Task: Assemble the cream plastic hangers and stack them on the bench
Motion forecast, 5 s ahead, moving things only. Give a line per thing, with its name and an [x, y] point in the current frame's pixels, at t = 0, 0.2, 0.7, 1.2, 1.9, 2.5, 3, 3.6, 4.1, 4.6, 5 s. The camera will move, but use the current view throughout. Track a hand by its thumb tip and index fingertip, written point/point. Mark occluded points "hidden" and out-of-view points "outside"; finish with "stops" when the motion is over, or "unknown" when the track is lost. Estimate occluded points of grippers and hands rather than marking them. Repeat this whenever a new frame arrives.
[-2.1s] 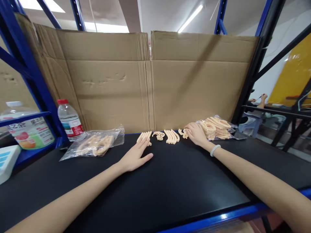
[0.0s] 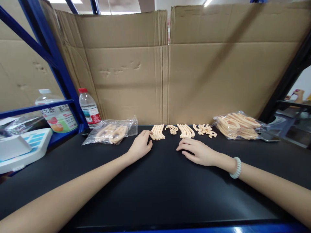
cream plastic hanger arm: [153, 131] [153, 131] [153, 131] [151, 130] [149, 128] [165, 135] [157, 140] [158, 146] [158, 147] [159, 145] [160, 139]
cream plastic hanger hook: [171, 127] [171, 127] [170, 128] [170, 127] [168, 140] [172, 135] [181, 137] [177, 134] [177, 133] [177, 134] [174, 133]
left hand: [150, 141]/[154, 135] [150, 141]/[155, 134] [150, 141]/[155, 133] [150, 140]/[154, 136] [151, 137]/[154, 138] [170, 148]/[169, 147] [168, 148]/[164, 143] [169, 151]/[166, 153] [169, 152]/[168, 154] [172, 151]/[168, 148] [173, 149]/[168, 142]
right hand: [184, 152]/[177, 153] [184, 152]/[177, 153] [175, 131]/[171, 129] [172, 129]/[170, 130] [174, 138]/[173, 139] [175, 141]/[172, 139] [176, 142]/[178, 137] [174, 142]/[174, 145] [172, 144]/[175, 145] [172, 145]/[175, 146] [170, 146]/[173, 149]

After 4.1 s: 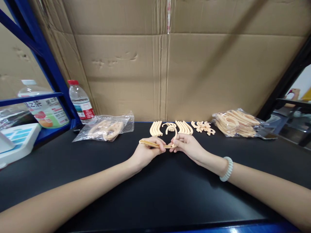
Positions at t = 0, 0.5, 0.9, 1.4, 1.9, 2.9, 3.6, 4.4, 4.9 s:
cream plastic hanger arm: [155, 145] [155, 143] [157, 137] [153, 135] [153, 134] [155, 135] [153, 135] [154, 138] [161, 148]
cream plastic hanger hook: [174, 130] [175, 131] [172, 130] [168, 128] [167, 128] [167, 133] [171, 129] [170, 127] [175, 138]
cream plastic hanger arm: [179, 127] [179, 127] [179, 127] [179, 125] [184, 126] [175, 130] [176, 131] [185, 142] [190, 148]
left hand: [166, 150]/[165, 152] [169, 149]/[165, 146] [171, 147]/[165, 139] [168, 144]/[161, 139] [168, 143]/[161, 138] [170, 148]/[164, 141] [170, 147]/[162, 142] [153, 137]/[152, 135] [155, 147]/[152, 147]
right hand: [170, 141]/[173, 143] [169, 143]/[173, 144] [168, 144]/[171, 147] [180, 133]/[177, 131] [185, 124]/[182, 123] [171, 144]/[170, 138] [169, 146]/[174, 143] [196, 143]/[195, 141] [201, 148]/[200, 147]

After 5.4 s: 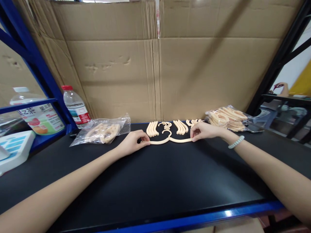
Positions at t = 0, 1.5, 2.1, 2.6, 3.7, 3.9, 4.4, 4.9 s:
left hand: [150, 143]/[149, 143] [142, 137]/[146, 136] [142, 141]/[145, 136] [141, 140]/[145, 136] [141, 138]/[145, 137] [143, 136]/[146, 135] [142, 134]/[150, 131] [144, 135]/[151, 133]
right hand: [192, 142]/[193, 141] [196, 138]/[192, 138] [196, 140]/[195, 139] [197, 140]/[194, 138] [202, 136]/[196, 137] [201, 136]/[195, 137] [202, 136]/[195, 136] [179, 125]/[177, 124]

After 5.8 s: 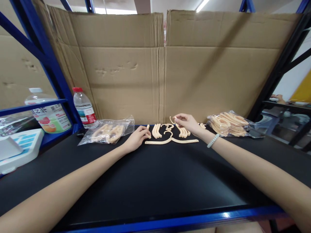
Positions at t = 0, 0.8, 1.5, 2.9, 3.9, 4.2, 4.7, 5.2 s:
cream plastic hanger arm: [148, 130] [162, 139] [155, 142] [155, 140] stops
cream plastic hanger hook: [172, 120] [174, 136] [179, 132] [177, 132] [172, 128] [171, 128] [182, 143] [174, 138]
left hand: [149, 135]/[150, 138] [166, 147]/[161, 134] [166, 146]/[162, 145] [168, 147]/[160, 140] [169, 144]/[162, 141] [169, 145]/[162, 141] [169, 146]/[161, 142] [170, 147]/[162, 142]
right hand: [174, 119]/[173, 119] [177, 137]/[173, 137] [172, 144]/[171, 145] [170, 145]/[173, 146] [179, 135]/[178, 138] [183, 125]/[181, 125] [180, 137]/[181, 126] [176, 141]/[177, 138]

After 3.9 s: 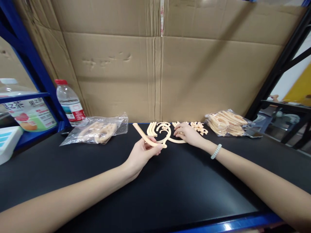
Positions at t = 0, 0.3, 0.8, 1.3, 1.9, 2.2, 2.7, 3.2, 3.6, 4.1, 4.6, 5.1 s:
cream plastic hanger arm: [147, 139] [146, 139] [146, 138] [148, 139] [150, 140] [149, 140] [149, 140] [142, 134] [151, 144] [153, 147] stops
cream plastic hanger hook: [167, 128] [167, 128] [179, 145] [169, 140] [161, 141] [161, 140] [162, 134] [161, 119] [168, 129] [166, 134] stops
cream plastic hanger arm: [176, 126] [179, 127] [175, 126] [174, 129] [171, 132] [171, 132] [173, 132] [178, 135] [182, 143] [180, 147] [180, 144] [182, 144]
left hand: [164, 146]/[156, 142] [164, 146]/[156, 142] [164, 148]/[155, 143] [165, 149]/[156, 143] [168, 153]/[158, 146] [166, 153]/[158, 147] [166, 152]/[156, 145] [150, 134]/[145, 134] [148, 144]/[145, 141] [151, 148]/[154, 142] [148, 145]/[152, 143] [149, 142]/[146, 147]
right hand: [176, 134]/[174, 137] [180, 124]/[178, 124] [176, 138]/[178, 126] [172, 142]/[173, 139] [168, 145]/[167, 142] [167, 145]/[166, 142] [165, 147]/[172, 146] [184, 137]/[184, 133] [189, 144]/[190, 141] [186, 147]/[183, 140] [185, 145]/[184, 143] [187, 126]/[189, 130]

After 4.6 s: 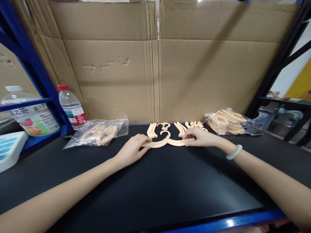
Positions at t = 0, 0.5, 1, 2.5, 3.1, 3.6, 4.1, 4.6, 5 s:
left hand: [149, 146]/[152, 144] [149, 143]/[146, 148] [141, 136]/[136, 136] [140, 135]/[136, 135] [139, 136]/[137, 134] [141, 136]/[138, 133] [136, 138]/[139, 136] [138, 140]/[140, 138] [137, 142]/[139, 138]
right hand: [185, 145]/[184, 143] [187, 126]/[189, 130] [188, 127]/[189, 130] [188, 128]/[188, 131] [188, 128]/[188, 131] [187, 128]/[188, 131] [187, 129]/[188, 132] [187, 126]/[189, 129] [189, 123]/[190, 128]

